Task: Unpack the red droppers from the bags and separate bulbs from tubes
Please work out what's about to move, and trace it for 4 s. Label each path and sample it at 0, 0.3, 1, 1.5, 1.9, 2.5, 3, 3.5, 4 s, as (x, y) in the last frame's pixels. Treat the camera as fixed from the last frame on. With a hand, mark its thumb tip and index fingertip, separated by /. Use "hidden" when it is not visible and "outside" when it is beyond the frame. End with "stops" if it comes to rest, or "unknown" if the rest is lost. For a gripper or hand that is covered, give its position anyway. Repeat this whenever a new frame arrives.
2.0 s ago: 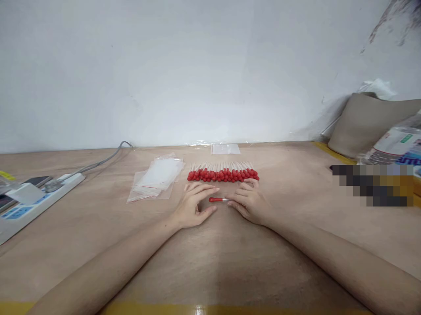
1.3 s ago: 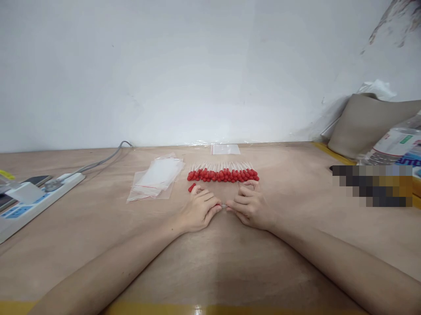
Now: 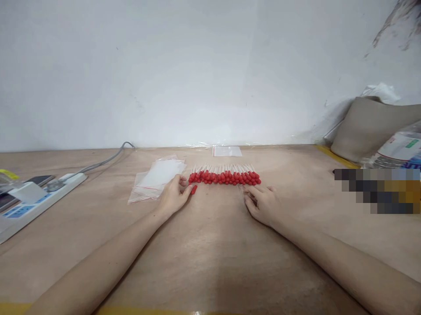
red rubber dropper bulb: hidden hidden hidden hidden (198, 168) (219, 199) (219, 205) (204, 194) (191, 184)
clear glass dropper tube: hidden hidden hidden hidden (204, 157) (231, 198) (228, 205) (227, 211) (235, 193)
left hand: (192, 185)/(186, 182) (190, 182)/(186, 180) (199, 180)/(199, 176) (209, 176)/(210, 173) (197, 173)/(200, 168) (210, 202)/(219, 199) (223, 207)/(226, 203) (217, 211)/(217, 214) (189, 186)/(196, 180)
right hand: (249, 196)/(245, 195) (240, 203)/(242, 196) (229, 206)/(230, 200) (224, 200)/(226, 195) (236, 196)/(237, 190) (233, 205)/(231, 188) (229, 207)/(227, 205) (230, 211)/(227, 209) (246, 198)/(238, 189)

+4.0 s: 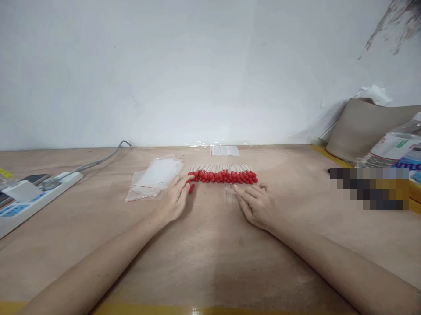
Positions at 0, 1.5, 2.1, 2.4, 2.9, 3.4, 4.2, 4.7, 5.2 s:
red rubber dropper bulb: (189, 182) (183, 189) stops
red rubber dropper bulb: hidden hidden (194, 173) (192, 164) (214, 200) (215, 205) (215, 214) (177, 179) (179, 184)
clear glass dropper tube: hidden hidden hidden (201, 155) (226, 201) (224, 205) (223, 213) (243, 185) hidden
left hand: (187, 184)/(194, 178) (193, 192)/(186, 181) (197, 175)/(197, 175) (192, 167)/(193, 165) (205, 205)/(212, 202) (218, 206)/(218, 207) (216, 211)/(210, 220) (179, 178)/(183, 173) (185, 182)/(182, 181)
right hand: (243, 196)/(235, 188) (233, 203)/(233, 191) (234, 201)/(235, 190) (234, 200)/(237, 184) (232, 207)/(229, 194) (228, 207)/(229, 209) (236, 212)/(224, 217) (252, 191)/(245, 186) (246, 195)/(243, 195)

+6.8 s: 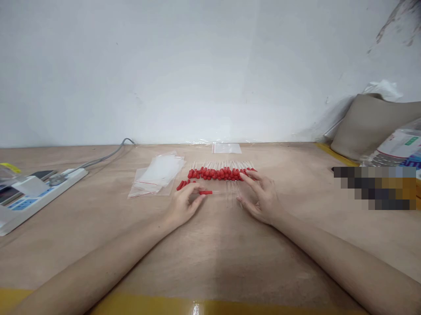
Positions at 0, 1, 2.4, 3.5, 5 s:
red rubber dropper bulb: (205, 192) (217, 206) (177, 181) hidden hidden
clear glass dropper tube: (220, 192) (225, 206) (247, 190) hidden hidden
red rubber dropper bulb: hidden hidden hidden (200, 171) (216, 204)
left hand: (203, 195)/(203, 188) (221, 209)/(223, 206) (180, 180)/(181, 183) (201, 169)/(205, 167) (218, 205)/(220, 204)
right hand: (241, 196)/(241, 175) (230, 208)/(227, 208) (251, 191)/(248, 191) (238, 198)/(239, 187) (227, 206)/(227, 209)

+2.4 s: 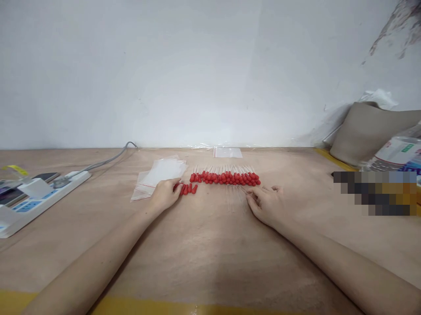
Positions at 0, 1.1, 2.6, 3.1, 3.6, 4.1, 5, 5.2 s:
red rubber dropper bulb: hidden (202, 175) (218, 208) (193, 191) (174, 179) (177, 184) hidden hidden
clear glass dropper tube: hidden hidden (226, 209) (228, 207) (247, 190) hidden hidden hidden
red rubber dropper bulb: hidden hidden hidden hidden hidden hidden (187, 166) (201, 184)
clear glass dropper tube: hidden hidden hidden hidden hidden hidden (195, 155) (212, 177)
left hand: (182, 184)/(183, 186) (203, 173)/(207, 171) (220, 209)/(221, 207) (210, 206)/(208, 213) (176, 180)/(177, 170) (181, 182)/(178, 179) (187, 171)/(185, 168) (196, 190)/(196, 185)
right hand: (252, 195)/(249, 195) (240, 202)/(240, 191) (228, 210)/(229, 213) (243, 209)/(234, 211) (256, 193)/(254, 194) (248, 198)/(246, 195) (255, 187)/(249, 186) (250, 191)/(251, 176)

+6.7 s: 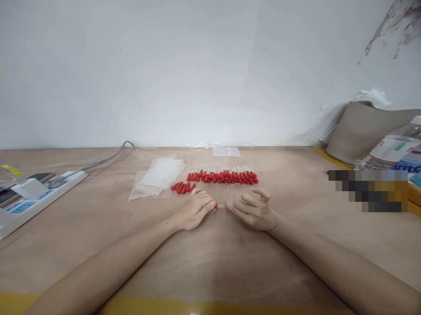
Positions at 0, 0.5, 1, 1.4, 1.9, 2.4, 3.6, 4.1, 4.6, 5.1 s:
red rubber dropper bulb: (215, 207) (215, 206) (214, 206) (215, 209) (177, 172) hidden hidden hidden hidden hidden
clear glass dropper tube: (223, 207) (224, 206) (222, 206) (223, 209) (235, 183) (231, 192) hidden hidden hidden hidden
red rubber dropper bulb: hidden hidden hidden hidden hidden hidden (192, 172) (221, 199) (219, 206) (218, 207)
clear glass dropper tube: hidden hidden hidden hidden hidden hidden (202, 165) (232, 199) (226, 206) (224, 207)
left hand: (215, 202)/(213, 213) (215, 204)/(214, 206) (216, 202)/(212, 210) (217, 204)/(211, 217) (174, 174)/(180, 171) (179, 179)/(176, 176) (190, 176)/(190, 173) (213, 204)/(217, 202) (221, 207)/(222, 204) (219, 207)/(217, 209)
right hand: (232, 207)/(225, 208) (227, 210)/(232, 217) (229, 206)/(230, 208) (237, 209)/(225, 212) (244, 187)/(238, 183) (234, 193)/(231, 193) (242, 189)/(239, 187) (232, 200)/(227, 190) (228, 206)/(226, 207) (232, 206)/(226, 207)

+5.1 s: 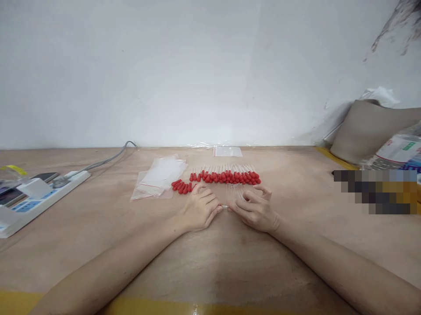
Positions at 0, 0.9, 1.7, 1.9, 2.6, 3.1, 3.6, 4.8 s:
red rubber dropper bulb: (220, 207) (174, 174) hidden hidden hidden hidden hidden hidden
clear glass dropper tube: (226, 207) (231, 186) hidden hidden hidden hidden hidden hidden
red rubber dropper bulb: hidden hidden (194, 178) (194, 177) (208, 196) (216, 201) hidden (181, 171)
clear glass dropper tube: hidden hidden hidden hidden (221, 197) (224, 201) (222, 205) (228, 187)
left hand: (221, 208)/(218, 209) (176, 176)/(176, 171) (194, 173)/(188, 178) (193, 173)/(188, 181) (206, 198)/(203, 198) (216, 203)/(217, 197) (216, 205)/(215, 206) (179, 175)/(185, 167)
right hand: (234, 206)/(227, 207) (236, 188)/(235, 191) (218, 204)/(223, 198) (218, 204)/(222, 198) (229, 200)/(227, 188) (226, 200)/(227, 204) (226, 205)/(226, 205) (235, 189)/(230, 187)

